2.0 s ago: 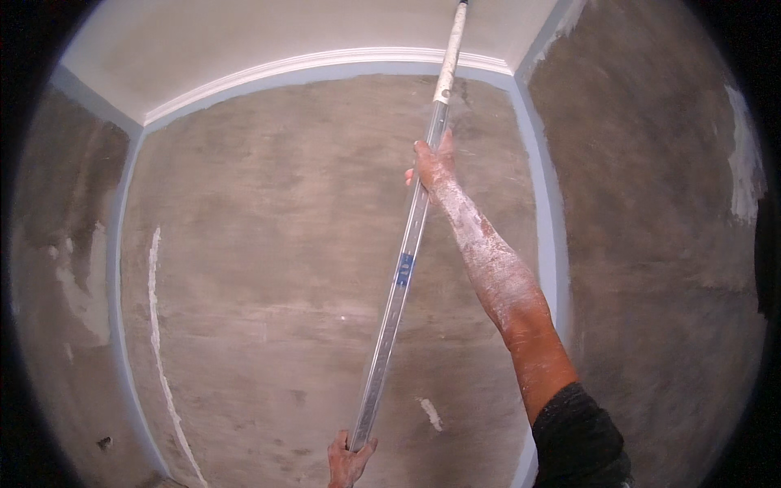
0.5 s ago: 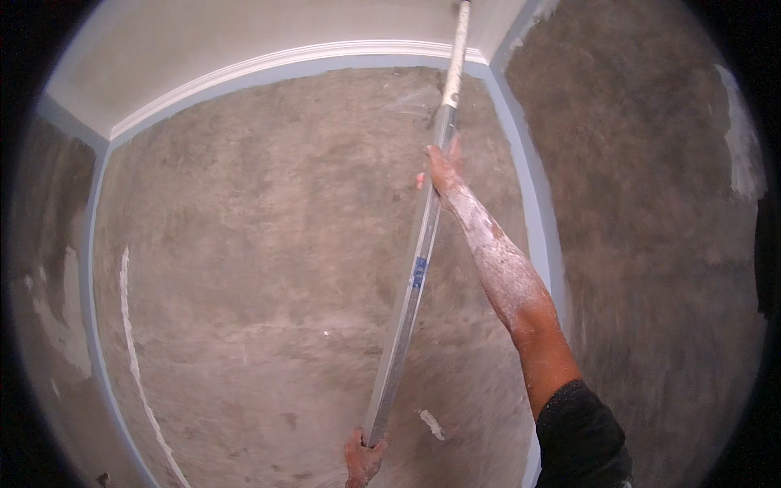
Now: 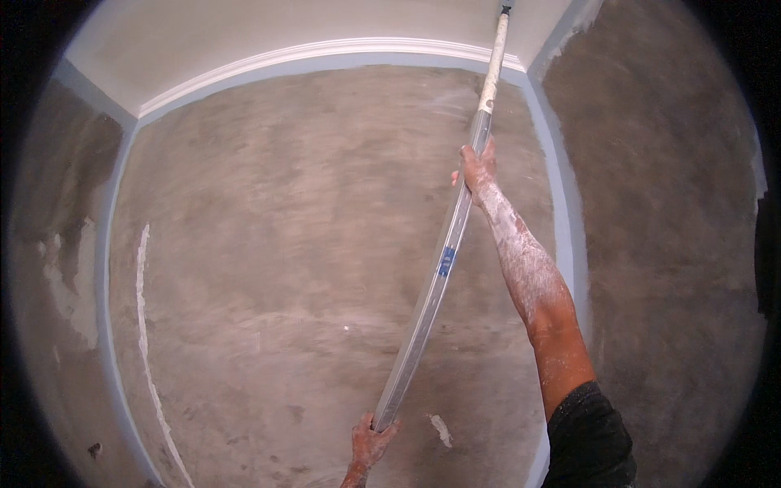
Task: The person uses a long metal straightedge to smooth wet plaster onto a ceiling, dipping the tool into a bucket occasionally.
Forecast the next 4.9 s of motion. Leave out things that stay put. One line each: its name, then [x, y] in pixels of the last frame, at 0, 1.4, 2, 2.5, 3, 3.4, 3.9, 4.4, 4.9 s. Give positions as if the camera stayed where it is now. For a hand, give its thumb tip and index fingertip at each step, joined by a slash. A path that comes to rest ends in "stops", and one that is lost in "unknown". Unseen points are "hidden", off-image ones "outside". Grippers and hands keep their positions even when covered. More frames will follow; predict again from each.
long metal pole with paint roller: [447, 261] [438, 278] [449, 264] [450, 253] [440, 260] [429, 274] [444, 275] [444, 271] [439, 259]
left hand: [400, 424]/[382, 424] [428, 442]/[413, 442] [411, 430]/[395, 431] [391, 424]/[371, 423] [397, 440]/[378, 442] [407, 455]/[384, 457] [455, 440]/[433, 440] [435, 438]/[417, 438] [408, 433]/[393, 433]
right hand: [464, 149]/[487, 133] [440, 158]/[462, 143] [459, 149]/[478, 136] [471, 144]/[488, 134] [456, 145]/[476, 136] [438, 149]/[460, 139] [432, 152]/[452, 137] [443, 150]/[463, 134] [448, 146]/[470, 132]

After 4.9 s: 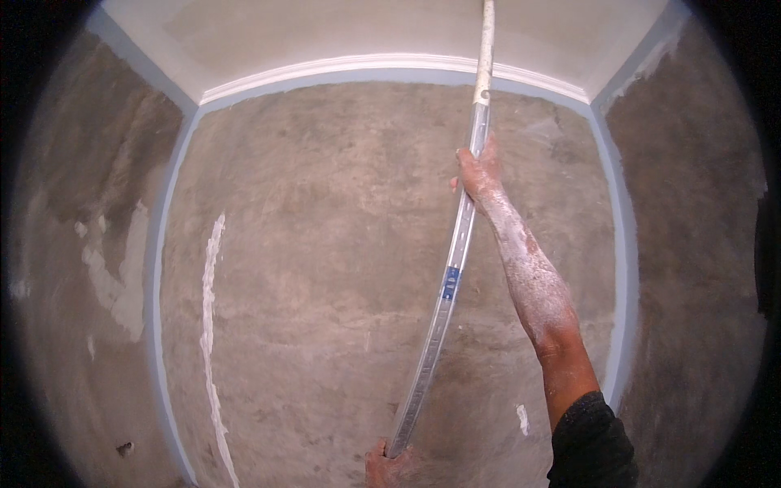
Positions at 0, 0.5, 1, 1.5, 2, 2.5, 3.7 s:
long metal pole with paint roller: [450, 283] [426, 295] [442, 298] [444, 291] [454, 287] [454, 275] [437, 290]
left hand: [413, 452]/[399, 450] [418, 457]/[397, 452] [442, 457]/[425, 453] [418, 449]/[409, 442] [419, 445]/[404, 445] [399, 435]/[381, 428] [440, 456]/[424, 462]
right hand: [460, 151]/[487, 132] [428, 154]/[461, 131] [429, 159]/[458, 133] [447, 160]/[476, 139] [462, 158]/[491, 140] [475, 155]/[495, 144] [425, 154]/[452, 132]

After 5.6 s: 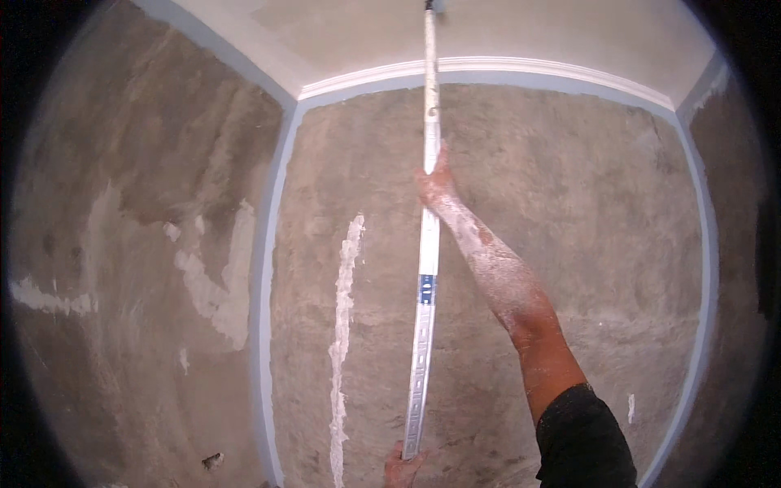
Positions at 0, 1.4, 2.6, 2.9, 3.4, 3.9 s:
long metal pole with paint roller: [426, 289] [437, 278] [421, 276] [395, 272] stops
left hand: [426, 450]/[417, 449] [416, 445]/[410, 433] [408, 461]/[397, 451] [395, 469]/[380, 458] [410, 467]/[395, 464] [432, 475]/[417, 477]
right hand: [414, 172]/[445, 144] [438, 161]/[472, 138] [417, 175]/[446, 144] [397, 182]/[426, 150] [385, 188]/[413, 157] [377, 187]/[404, 153]

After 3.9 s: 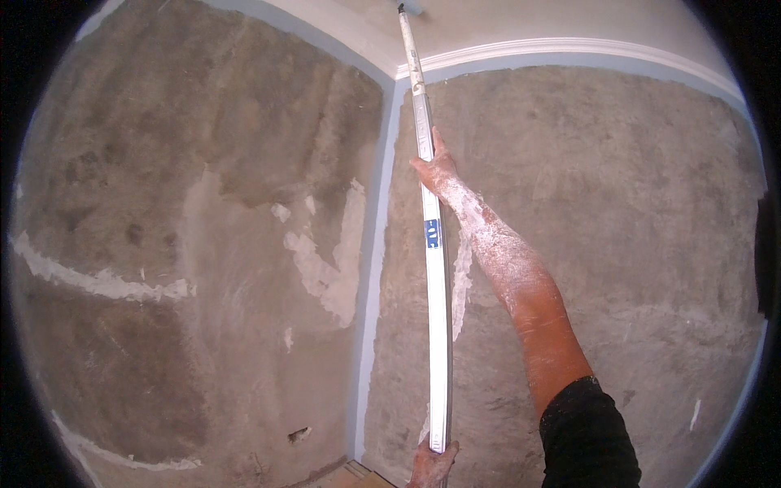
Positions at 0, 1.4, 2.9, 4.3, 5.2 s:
long metal pole with paint roller: [433, 234] [441, 344] [428, 191] [406, 194] [423, 198]
left hand: [456, 445]/[444, 444] [437, 195]/[427, 196] [429, 150]/[419, 164] [405, 173]/[402, 180] [415, 172]/[411, 178]
right hand: [415, 161]/[440, 128] outside [459, 449]/[467, 455] [418, 462]/[428, 465] [428, 454]/[433, 460]

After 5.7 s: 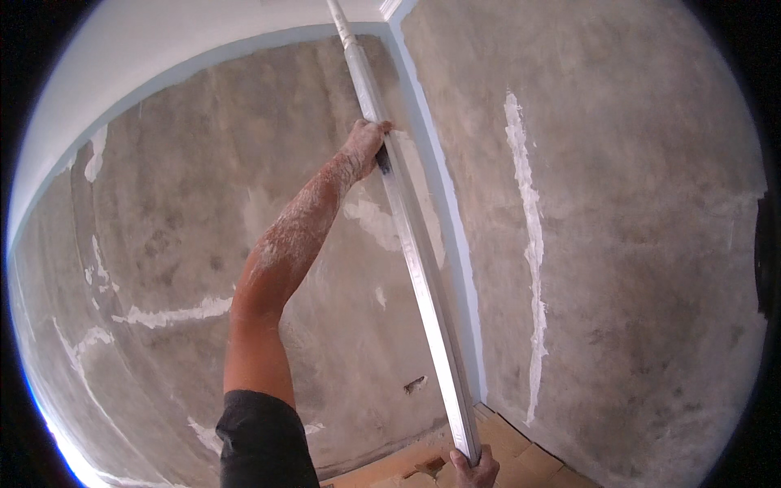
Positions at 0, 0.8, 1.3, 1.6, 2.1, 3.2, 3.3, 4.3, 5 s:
long metal pole with paint roller: [389, 159] [372, 153] [424, 156] [426, 143] [477, 146] [487, 148] [483, 154] [371, 154] [322, 175]
left hand: [393, 121]/[392, 129] [374, 123]/[378, 130] [423, 114]/[416, 116] [423, 105]/[409, 109] [486, 101]/[461, 95] [488, 99]/[461, 103] [484, 104]/[455, 105] [366, 107]/[357, 115] [329, 134]/[324, 141]
right hand: [451, 450]/[466, 451] [453, 443]/[468, 441] [490, 458]/[503, 454] [500, 461]/[512, 458] [518, 475]/[529, 468] [533, 485]/[542, 481] [533, 486]/[542, 482] [470, 474]/[482, 471] [410, 449]/[424, 446]

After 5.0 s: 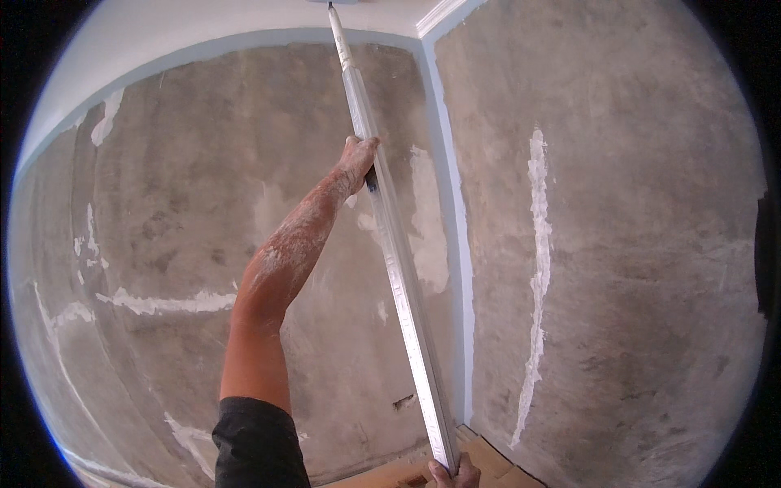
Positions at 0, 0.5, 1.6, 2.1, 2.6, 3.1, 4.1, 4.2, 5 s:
long metal pole with paint roller: [377, 179] [392, 192] [422, 189] [434, 163] [594, 197] [541, 164] [594, 189] [601, 189] [543, 173]
left hand: [378, 139]/[367, 146] [396, 139]/[379, 144] [430, 126]/[413, 134] [426, 107]/[413, 116] [636, 127]/[589, 102] [549, 93]/[510, 94] [661, 97]/[607, 88] [646, 92]/[603, 93] [555, 86]/[518, 96]
right hand: [437, 462]/[445, 461] outside outside outside outside outside outside outside outside

